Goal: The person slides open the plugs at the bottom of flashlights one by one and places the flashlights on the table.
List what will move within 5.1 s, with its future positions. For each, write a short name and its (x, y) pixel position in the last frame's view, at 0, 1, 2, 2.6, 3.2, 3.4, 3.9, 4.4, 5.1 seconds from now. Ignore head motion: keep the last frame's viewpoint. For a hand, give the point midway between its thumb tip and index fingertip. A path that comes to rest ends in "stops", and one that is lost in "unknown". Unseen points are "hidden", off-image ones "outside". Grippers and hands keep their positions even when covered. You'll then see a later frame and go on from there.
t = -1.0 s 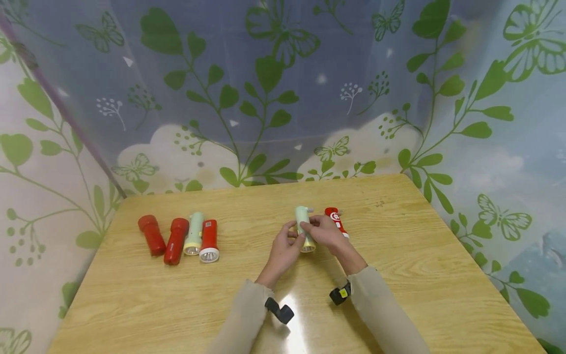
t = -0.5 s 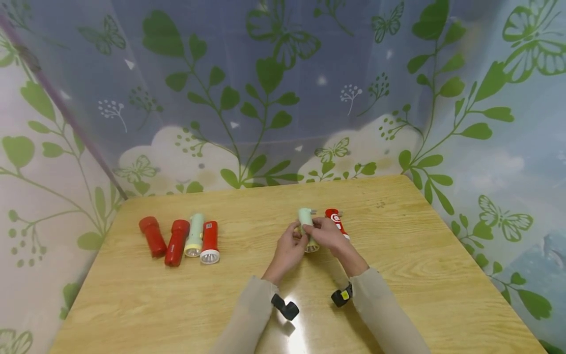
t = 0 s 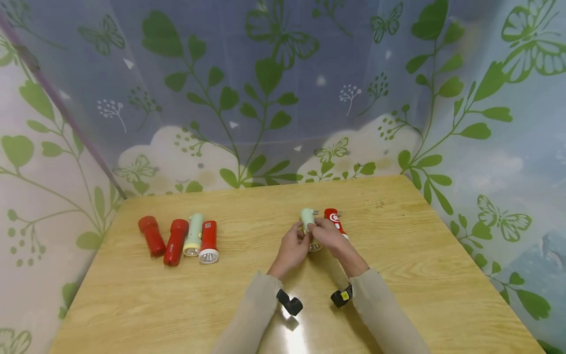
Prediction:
left hand: (305, 224) (309, 227) (302, 228) (270, 238) (228, 260) (212, 263) (186, 265) (180, 267) (178, 268)
right hand: (306, 221) (304, 224) (307, 205) (279, 204) (247, 219) (238, 223) (227, 226) (215, 225) (209, 231)

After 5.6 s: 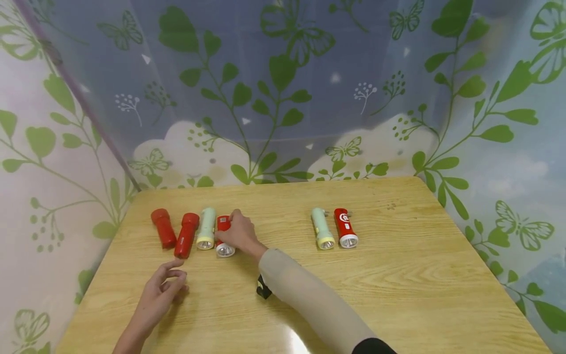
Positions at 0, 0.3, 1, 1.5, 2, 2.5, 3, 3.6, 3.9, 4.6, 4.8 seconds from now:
red flashlight with white rim: (225, 236) (229, 235) (251, 232) (269, 229) (278, 231) (278, 232) stops
left hand: (189, 263) (189, 263) (214, 255) (242, 245) (260, 226) (265, 212) (270, 210) (272, 210) stops
right hand: (226, 225) (233, 221) (243, 221) (260, 215) (269, 214) (270, 214) stops

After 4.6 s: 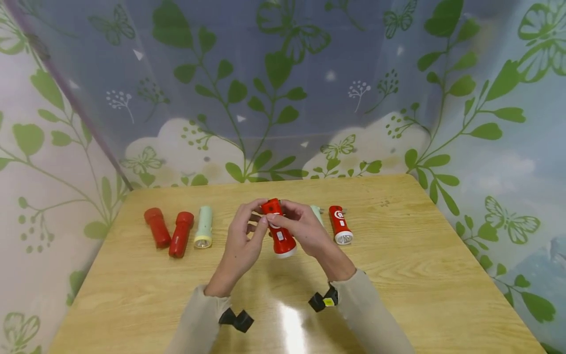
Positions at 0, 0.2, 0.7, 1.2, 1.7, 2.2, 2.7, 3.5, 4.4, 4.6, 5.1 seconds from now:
red flashlight with white rim: (279, 229) (279, 229) (281, 228) (283, 227) (285, 228) (288, 230) (287, 230) (289, 213) (288, 214) (289, 216) (292, 218)
left hand: (270, 208) (271, 208) (271, 207) (270, 207) (272, 208) (275, 209) (274, 210) (276, 213) (283, 218) (285, 220) (288, 223)
right hand: (268, 210) (269, 210) (270, 210) (272, 209) (274, 211) (276, 213) (275, 213) (281, 197) (282, 198) (282, 199) (284, 205)

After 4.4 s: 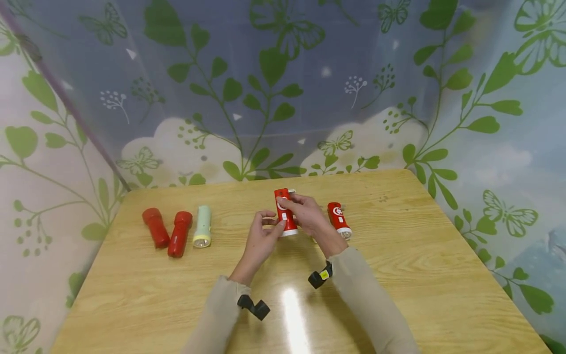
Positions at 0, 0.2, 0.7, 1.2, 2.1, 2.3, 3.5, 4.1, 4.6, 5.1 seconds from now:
red flashlight with white rim: (286, 212) (287, 213) (290, 216) (289, 219) (290, 222) stops
left hand: (281, 215) (283, 218) (287, 221) (287, 221) (289, 223) (290, 224) (294, 226) (283, 223) (255, 232) (232, 245)
right hand: (280, 196) (280, 197) (282, 203) (284, 209) (282, 215) (283, 215) (290, 209) (291, 200) (276, 198) (263, 200)

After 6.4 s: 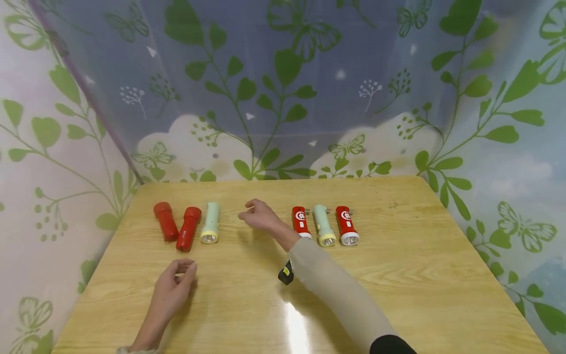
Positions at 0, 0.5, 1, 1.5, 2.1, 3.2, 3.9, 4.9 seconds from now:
pale green flashlight with yellow rim: (210, 222) (210, 222) (210, 222) (210, 222) (210, 222) (229, 216) (252, 221) (269, 216)
left hand: (200, 258) (190, 261) (189, 262) (187, 261) (187, 261) (208, 241) (232, 211) (256, 195)
right hand: (244, 207) (235, 208) (227, 210) (217, 213) (214, 218) (230, 208) (248, 213) (264, 205)

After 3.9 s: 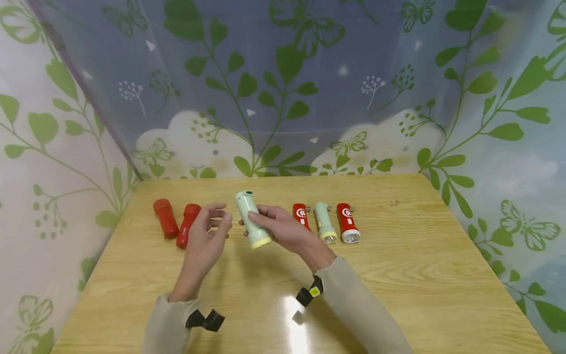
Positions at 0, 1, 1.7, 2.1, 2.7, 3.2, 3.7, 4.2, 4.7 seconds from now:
pale green flashlight with yellow rim: (252, 219) (270, 215) (271, 214) (272, 215) stops
left hand: (232, 209) (257, 193) (260, 191) (261, 192) (266, 191) stops
right hand: (248, 211) (265, 204) (268, 202) stops

